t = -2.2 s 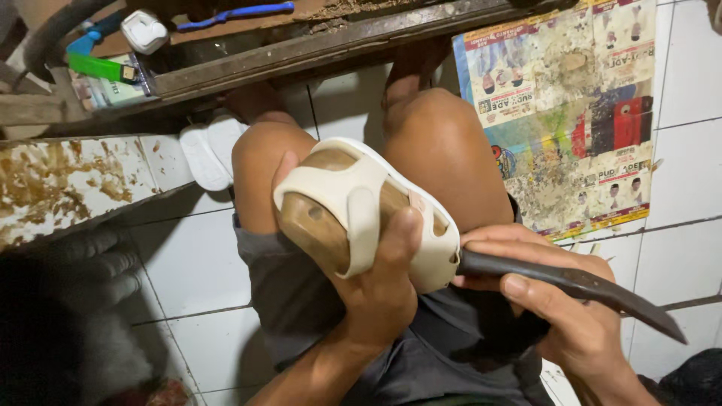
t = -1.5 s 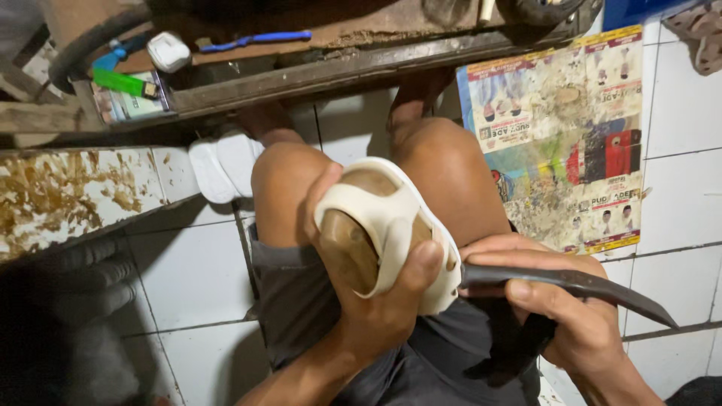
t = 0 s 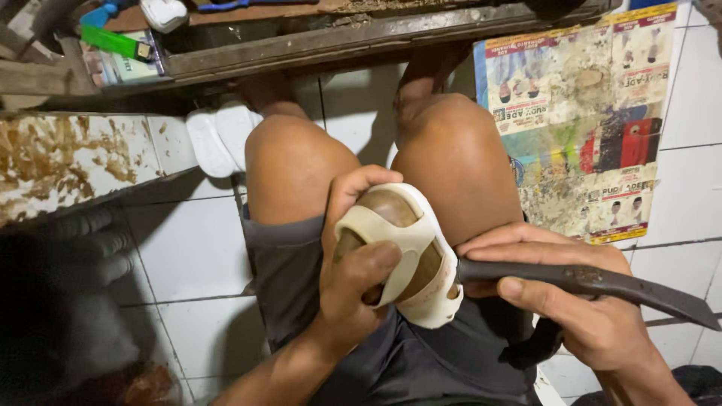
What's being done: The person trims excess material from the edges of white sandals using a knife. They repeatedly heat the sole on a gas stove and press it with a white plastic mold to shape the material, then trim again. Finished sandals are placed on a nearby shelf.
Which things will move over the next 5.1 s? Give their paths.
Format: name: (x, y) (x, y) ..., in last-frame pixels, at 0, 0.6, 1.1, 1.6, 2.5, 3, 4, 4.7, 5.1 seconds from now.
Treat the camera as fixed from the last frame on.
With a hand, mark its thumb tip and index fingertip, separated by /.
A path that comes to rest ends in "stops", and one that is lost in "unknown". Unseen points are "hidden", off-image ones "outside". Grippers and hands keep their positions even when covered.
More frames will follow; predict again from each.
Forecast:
white sandal with sole on a wooden last: (400, 254) (399, 258) (403, 262) (401, 257) (471, 308) (507, 300) (479, 340) (507, 346) (517, 254)
black metal shoemaker's hammer: (575, 282) (564, 262) (566, 262) (565, 263) (563, 203) (583, 245) stops
left hand: (383, 249)/(389, 180) (411, 261)/(410, 196) (411, 256)/(414, 196) (420, 270)/(414, 201) outside/(479, 217) (565, 390)/(508, 211) outside/(515, 311) outside/(506, 235) (533, 259)/(540, 212)
right hand: (506, 288)/(477, 262) (498, 285)/(462, 262) (503, 285)/(468, 264) (498, 275)/(474, 246) (537, 180)/(543, 153) (520, 348)/(554, 245) (475, 396)/(486, 263) (494, 401)/(503, 264) (511, 310)/(505, 350)

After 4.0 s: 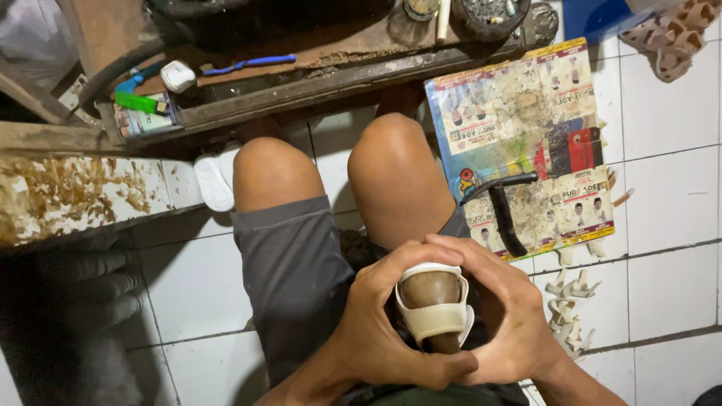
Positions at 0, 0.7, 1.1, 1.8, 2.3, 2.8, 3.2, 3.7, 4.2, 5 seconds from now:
white sandal with sole on a wooden last: (433, 304) (450, 299) (445, 220) (451, 207) (473, 233) (399, 268) (375, 257) (381, 278) (419, 278) (414, 273)
left hand: (467, 365)/(454, 270) (486, 362)/(430, 202) (448, 215)/(465, 189) (442, 202)/(462, 174) (476, 290)/(483, 200) (369, 283)/(407, 223) (359, 274)/(324, 197) (374, 275)/(351, 221) (441, 305)/(377, 247) (367, 267)/(388, 209)
right hand: (440, 363)/(438, 244) (452, 358)/(447, 239) (459, 277)/(435, 289) (453, 215)/(464, 153) (484, 251)/(472, 196) (467, 246)/(416, 200) (439, 270)/(399, 228) (443, 328)/(408, 245) (453, 357)/(423, 263) (458, 348)/(434, 257)

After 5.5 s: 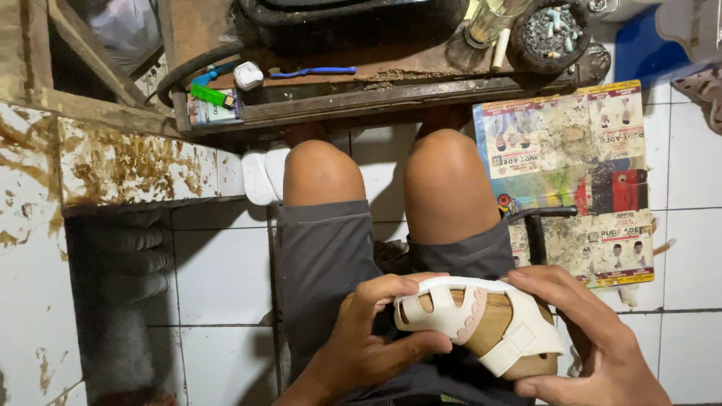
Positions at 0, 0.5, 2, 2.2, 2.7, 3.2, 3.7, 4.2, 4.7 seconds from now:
white sandal with sole on a wooden last: (476, 325) (474, 333) (400, 247) (403, 245) (408, 244) (407, 241) (409, 240) (428, 244) (564, 208)
black metal shoemaker's hammer: (535, 229) (535, 229) (535, 229) (540, 230) (547, 247) (539, 235) (535, 240) (558, 244) (560, 256)
left hand: (446, 350)/(412, 289) (430, 344)/(407, 298) (398, 268)/(394, 214) (401, 262)/(398, 210) (407, 249)/(399, 204) (415, 258)/(400, 205) (408, 256)/(403, 197) (437, 261)/(420, 198) (610, 255)/(541, 168)
right hand: (519, 390)/(515, 283) (511, 395)/(501, 289) (526, 250)/(549, 204) (522, 241)/(531, 209) (516, 288)/(480, 275) (492, 289)/(472, 278) (490, 275)/(467, 255) (542, 241)/(552, 214) (573, 252)/(580, 214)

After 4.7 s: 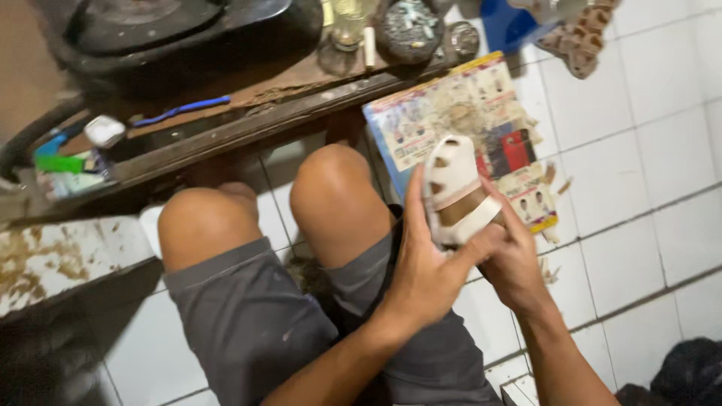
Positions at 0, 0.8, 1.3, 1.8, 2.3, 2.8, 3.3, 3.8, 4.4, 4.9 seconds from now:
white sandal with sole on a wooden last: (457, 192) (451, 166) (450, 124) (395, 187) (406, 202) (325, 312) (211, 329) outside outside outside
black metal shoemaker's hammer: (476, 229) (477, 257) (477, 257) (477, 257) (477, 257) (477, 257) (477, 257) hidden hidden hidden
white strapped sandal upper on a wooden last: hidden hidden hidden hidden hidden hidden outside outside (178, 373) (320, 239)
left hand: (494, 234)/(425, 162) (348, 361)/(314, 332) (341, 204)/(358, 239) (407, 209)/(392, 160) (408, 248)/(396, 174) (282, 392)/(344, 293) (187, 403)/(138, 325) outside outside outside
right hand: (477, 228)/(478, 189) (450, 176)/(477, 145) (468, 157)/(437, 147) (438, 180)/(439, 123) (407, 208)/(397, 154) (358, 276)/(319, 233) (266, 307)/(228, 290) outside (195, 365)/(150, 287) (302, 201)/(274, 185)

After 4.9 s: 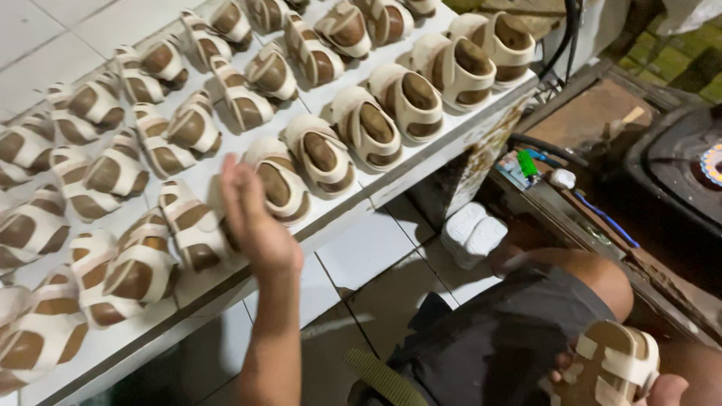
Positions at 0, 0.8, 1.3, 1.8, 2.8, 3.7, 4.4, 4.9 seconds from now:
white strapped sandal upper on a wooden last: (607, 367) (707, 300) outside outside outside outside outside outside
white rubber sandal sole: (463, 226) (463, 226) (466, 221) (465, 234) outside (720, 111) outside outside
left hand: (245, 176)/(229, 153) (627, 293)/(601, 288) (510, 246)/(502, 212) (478, 224)/(485, 224) outside outside outside outside/(716, 34)
right hand: (656, 345)/(612, 308) outside/(710, 264) outside outside outside outside outside outside

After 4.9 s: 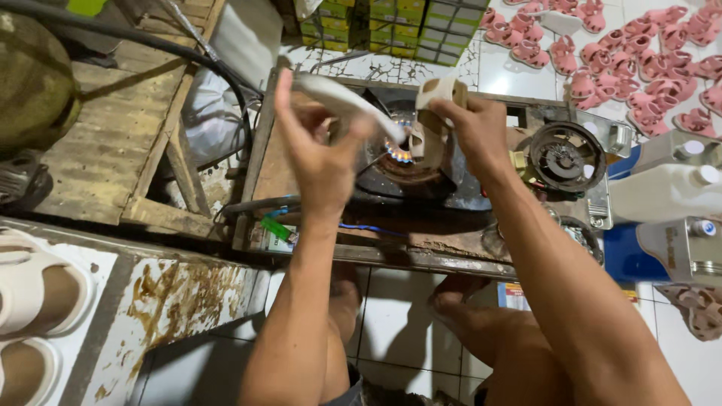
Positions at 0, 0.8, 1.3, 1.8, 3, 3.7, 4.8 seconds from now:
white strapped sandal upper on a wooden last: (434, 122) (373, 105) (393, 95) (443, 152) (501, 346) outside outside
white rubber sandal sole: (344, 104) (416, 251) (396, 273) (403, 262) (396, 297) (428, 382) outside
left hand: (368, 112)/(292, 68) (408, 276)/(409, 258) (389, 240)/(404, 238) (371, 232)/(406, 223) (350, 264)/(388, 235) (408, 401)/(432, 345) outside/(438, 398)
right hand: (431, 98)/(430, 98) (372, 121)/(379, 90) (382, 90)/(395, 80) (419, 145)/(433, 132) (543, 320)/(481, 298) outside/(497, 390) outside

